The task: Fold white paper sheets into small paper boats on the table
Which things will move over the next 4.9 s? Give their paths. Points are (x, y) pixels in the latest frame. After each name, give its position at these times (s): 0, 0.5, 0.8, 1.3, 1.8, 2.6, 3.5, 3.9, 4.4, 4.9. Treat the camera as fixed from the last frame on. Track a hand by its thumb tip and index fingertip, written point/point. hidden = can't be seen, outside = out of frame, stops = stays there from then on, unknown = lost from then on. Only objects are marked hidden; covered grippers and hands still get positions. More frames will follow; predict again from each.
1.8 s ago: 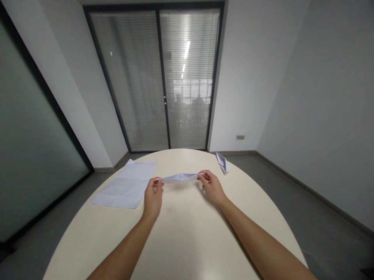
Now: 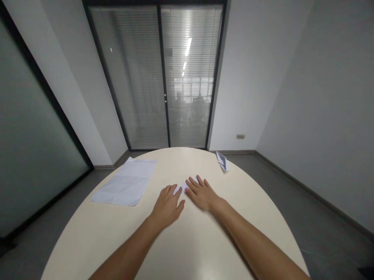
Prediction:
folded white paper boat: (183, 188) (187, 187) (189, 184) (198, 171) (206, 164) (209, 161) stops
white paper sheet: (126, 183) (126, 183) (126, 183) (126, 183) (126, 183) (126, 183) (130, 184) (151, 189) (184, 201) (195, 212)
left hand: (183, 200)/(184, 189) (183, 201)/(188, 194) (182, 202)/(186, 192) (179, 202)/(182, 192) (179, 203)/(182, 193) (166, 192)/(162, 184) (159, 190)/(153, 179) (185, 204)/(181, 193) (179, 202)/(180, 191) (187, 217)/(195, 204)
right hand: (185, 190)/(186, 181) (189, 193)/(187, 182) (194, 189)/(188, 183) (196, 183)/(198, 179) (208, 175)/(206, 172) (205, 172)/(208, 172) (203, 178)/(204, 173) (189, 178)/(188, 173) (194, 188)/(190, 181) (189, 188)/(186, 181)

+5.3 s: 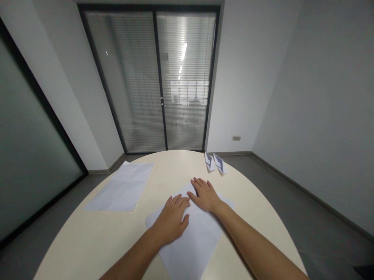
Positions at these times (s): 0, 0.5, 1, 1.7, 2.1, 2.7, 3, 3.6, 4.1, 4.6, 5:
white paper sheet: (191, 220) (191, 216) (188, 210) (182, 202) (176, 196) (177, 189) (176, 189) (182, 186) stops
left hand: (185, 216)/(191, 207) (178, 202)/(172, 191) (179, 202)/(172, 190) (176, 202)/(172, 190) (186, 211)/(184, 194) (194, 216)/(191, 199) (182, 208)/(182, 194) (181, 208)/(178, 193) (182, 207)/(180, 194) (180, 205)/(182, 203) (178, 206)/(180, 204)
right hand: (189, 193)/(191, 180) (194, 188)/(205, 178) (185, 200)/(186, 186) (190, 198)/(191, 186) (191, 189)/(190, 181) (191, 186)/(190, 180) (187, 196)/(183, 189) (195, 194)/(191, 187) (192, 206)/(186, 197) (193, 209)/(187, 197) (196, 197)/(190, 197)

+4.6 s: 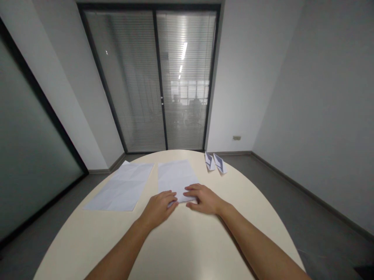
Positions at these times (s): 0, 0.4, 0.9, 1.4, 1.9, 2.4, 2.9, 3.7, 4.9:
white paper sheet: (178, 182) (176, 183) (176, 184) (178, 184) (178, 185) (179, 183) (178, 181) (178, 181) (181, 199)
left hand: (176, 203)/(178, 201) (174, 203)/(176, 202) (168, 195)/(169, 196) (167, 193)/(165, 186) (164, 187)/(158, 182) (162, 187)/(157, 180) (160, 185)/(155, 180) (159, 188)/(155, 183) (173, 205)/(176, 194)
right hand: (188, 206)/(183, 195) (192, 196)/(186, 195) (195, 191)/(196, 195) (196, 185)/(196, 187) (195, 186)/(194, 184) (196, 184)/(196, 180) (197, 185)/(197, 178) (197, 183)/(198, 177) (188, 192)/(186, 181)

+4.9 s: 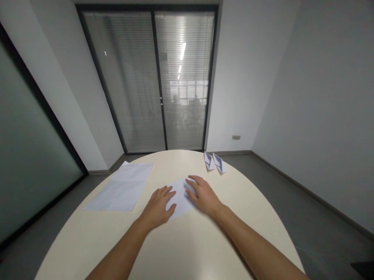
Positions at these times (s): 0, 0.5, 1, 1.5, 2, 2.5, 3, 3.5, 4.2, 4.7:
white paper sheet: (181, 198) (183, 202) (186, 200) (183, 198) (182, 195) (180, 192) (179, 188) (178, 189) (181, 186) (181, 187)
left hand: (173, 204)/(176, 193) (175, 210)/(179, 197) (177, 206)/(181, 194) (174, 202)/(176, 192) (171, 200)/(171, 190) (178, 209)/(177, 194) (171, 198)/(172, 197) (172, 202)/(173, 197) (176, 201)/(175, 194) (168, 193)/(169, 189)
right hand: (188, 191)/(185, 180) (190, 192)/(193, 180) (181, 203)/(181, 188) (187, 194)/(186, 183) (191, 193)/(194, 181) (190, 195)/(190, 183) (189, 201)/(186, 191) (190, 194)/(187, 195) (186, 197)/(186, 199) (187, 196)/(184, 193)

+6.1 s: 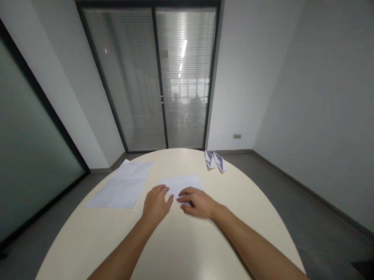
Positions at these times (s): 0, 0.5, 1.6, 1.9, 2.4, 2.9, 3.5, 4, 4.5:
left hand: (171, 195)/(170, 189) (173, 196)/(169, 189) (172, 197)/(174, 190) (173, 201)/(176, 192) (174, 202)/(176, 194) (174, 201)/(178, 201) (175, 201)/(177, 200) (176, 199)/(180, 195) (177, 201)/(182, 196)
right hand: (183, 207)/(176, 201) (183, 207)/(176, 201) (185, 211)/(177, 201) (185, 208)/(178, 203) (190, 210)/(184, 203) (187, 194)/(187, 192) (188, 191)/(185, 178) (187, 192)/(182, 186) (180, 201)/(181, 185)

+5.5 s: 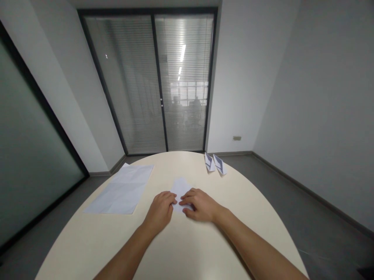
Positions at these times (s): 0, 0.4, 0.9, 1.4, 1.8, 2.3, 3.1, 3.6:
white paper sheet: (181, 195) (186, 208) (185, 209) (186, 205) (191, 200) (192, 198) (183, 211) (182, 210)
left hand: (169, 205)/(177, 204) (173, 205)/(178, 203) (176, 204)/(179, 198) (175, 204)/(179, 198) (176, 205)/(181, 202) (178, 204)/(181, 201) (173, 196)/(176, 194) (178, 203)/(181, 196)
right hand: (185, 211)/(179, 205) (185, 212)/(178, 202) (182, 212)/(182, 190) (183, 207)/(186, 188) (187, 199)/(193, 184) (188, 199)/(194, 185) (182, 218)/(179, 196) (182, 215)/(178, 194)

